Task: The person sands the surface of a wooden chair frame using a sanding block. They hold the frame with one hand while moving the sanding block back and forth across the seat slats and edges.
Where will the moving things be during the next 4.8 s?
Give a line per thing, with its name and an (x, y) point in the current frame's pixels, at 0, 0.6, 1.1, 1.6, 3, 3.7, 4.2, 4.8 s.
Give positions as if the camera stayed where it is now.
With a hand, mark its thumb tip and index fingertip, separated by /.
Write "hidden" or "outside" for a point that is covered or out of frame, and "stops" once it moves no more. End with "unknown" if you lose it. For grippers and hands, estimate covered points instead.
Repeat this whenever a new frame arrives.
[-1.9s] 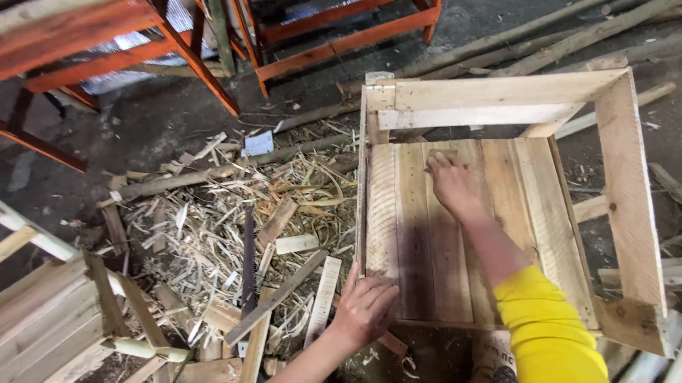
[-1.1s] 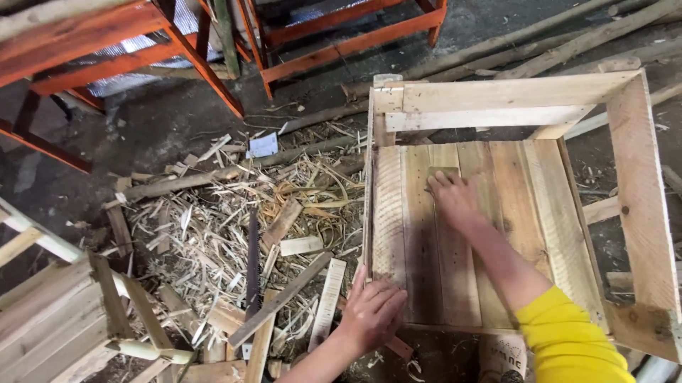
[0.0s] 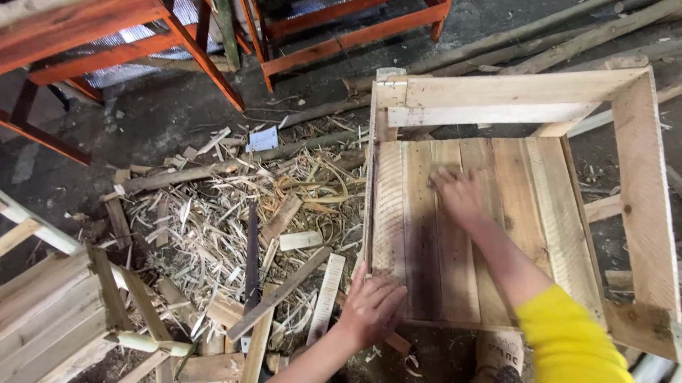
small brown sanding block: (445, 174) (455, 177) (465, 207) (470, 217) (463, 227) (464, 201) (460, 201) (457, 199)
right hand: (457, 197)/(432, 175) (455, 194)/(445, 177) (459, 220)/(454, 211) (468, 236)/(459, 225) (482, 259)/(453, 230) (473, 226)/(455, 199) (470, 231)/(449, 202) (474, 233)/(446, 196)

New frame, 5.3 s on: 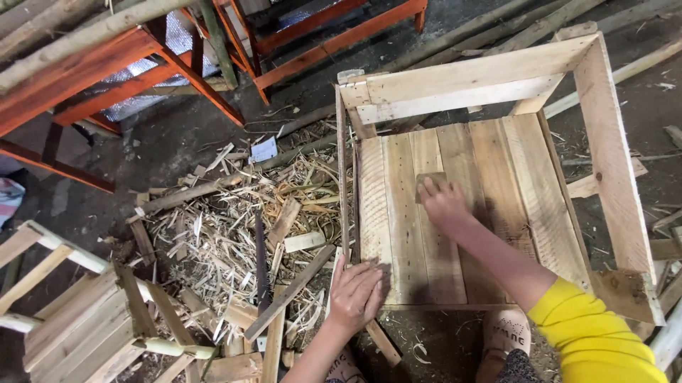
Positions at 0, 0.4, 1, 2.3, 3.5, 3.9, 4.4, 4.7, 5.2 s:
small brown sanding block: (430, 185) (429, 185) (430, 182) (430, 207) (434, 180) (434, 178) (435, 182) (435, 208) (471, 181)
right hand: (446, 211)/(419, 184) (445, 216)/(417, 184) (438, 218)/(419, 181) (443, 229)/(417, 208) (440, 204)/(425, 181) (435, 193)/(424, 179) (445, 210)/(426, 183) (444, 231)/(424, 208) (470, 189)/(465, 174)

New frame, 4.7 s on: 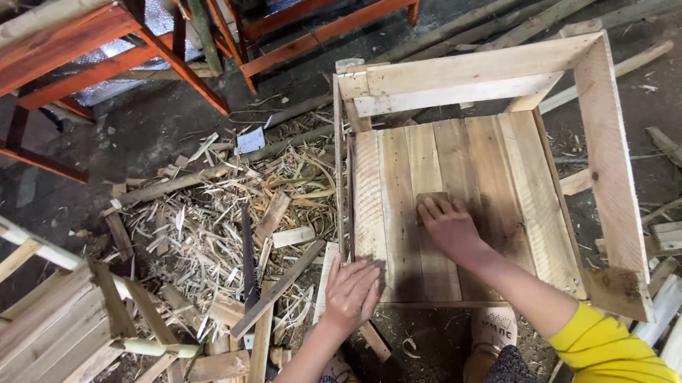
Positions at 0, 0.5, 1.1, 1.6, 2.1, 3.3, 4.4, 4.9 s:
small brown sanding block: (433, 205) (472, 179) (495, 190) (501, 196) (459, 189) (455, 154) stops
left hand: (377, 280)/(378, 273) (379, 280)/(380, 271) (448, 213)/(447, 189) (435, 220)/(439, 202) (393, 260)/(401, 235) (391, 275)/(379, 247) stops
right hand: (442, 229)/(422, 205) (472, 187)/(466, 171) (502, 213)/(495, 196) (506, 219)/(495, 201) (467, 213)/(446, 189) (465, 176)/(444, 152) (464, 176)/(440, 147) (441, 164)/(440, 151)

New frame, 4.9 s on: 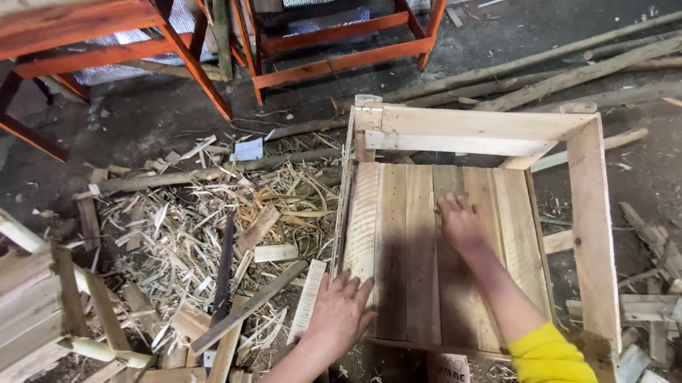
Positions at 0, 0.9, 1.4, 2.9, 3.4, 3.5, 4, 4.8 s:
small brown sanding block: (451, 203) (456, 203) (458, 200) (486, 210) (480, 201) (479, 194) (481, 185) (481, 195)
right hand: (441, 210)/(441, 197) (458, 223)/(445, 196) (458, 213)/(447, 198) (480, 221)/(472, 196) (480, 214)/(469, 194) (479, 208)/(468, 190) (480, 196)/(471, 187) (482, 212)/(470, 192)

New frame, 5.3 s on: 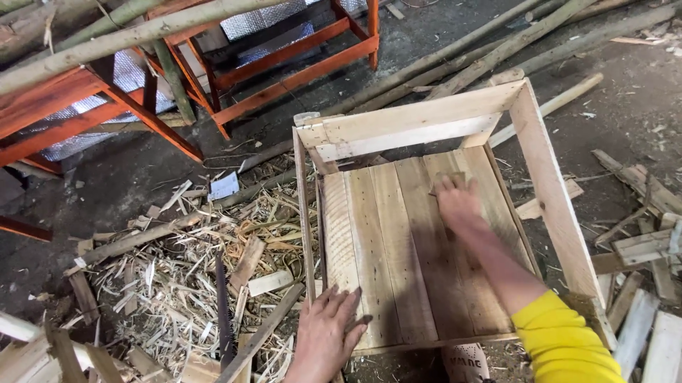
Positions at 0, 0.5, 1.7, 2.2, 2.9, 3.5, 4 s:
small brown sanding block: (449, 183) (472, 160) (476, 159) (479, 160) (476, 169) (476, 161) (477, 162)
right hand: (456, 205)/(437, 181) (472, 182)/(463, 166) (478, 178)/(467, 146) (463, 166)/(462, 158) (477, 184)/(463, 174) (469, 169)/(464, 158) (476, 180)/(466, 154)

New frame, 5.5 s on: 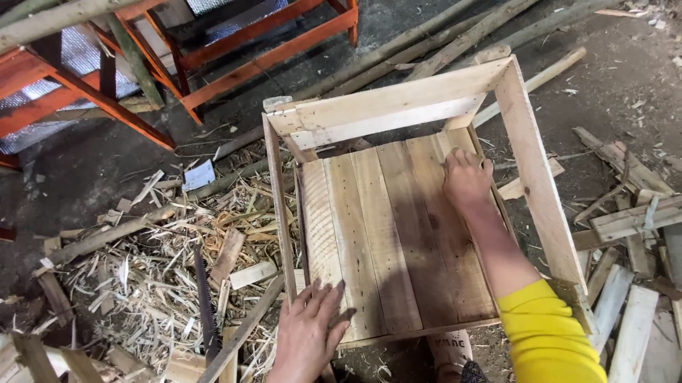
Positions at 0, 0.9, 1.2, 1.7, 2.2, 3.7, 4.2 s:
small brown sanding block: (461, 162) (466, 174) (469, 179) (471, 191) (471, 191) (481, 173) (476, 169)
right hand: (456, 173)/(451, 159) (460, 186)/(455, 170) (457, 191)/(458, 169) (463, 199)/(466, 181) (461, 197)/(462, 183) (466, 179)/(467, 165) (463, 173)/(463, 168)

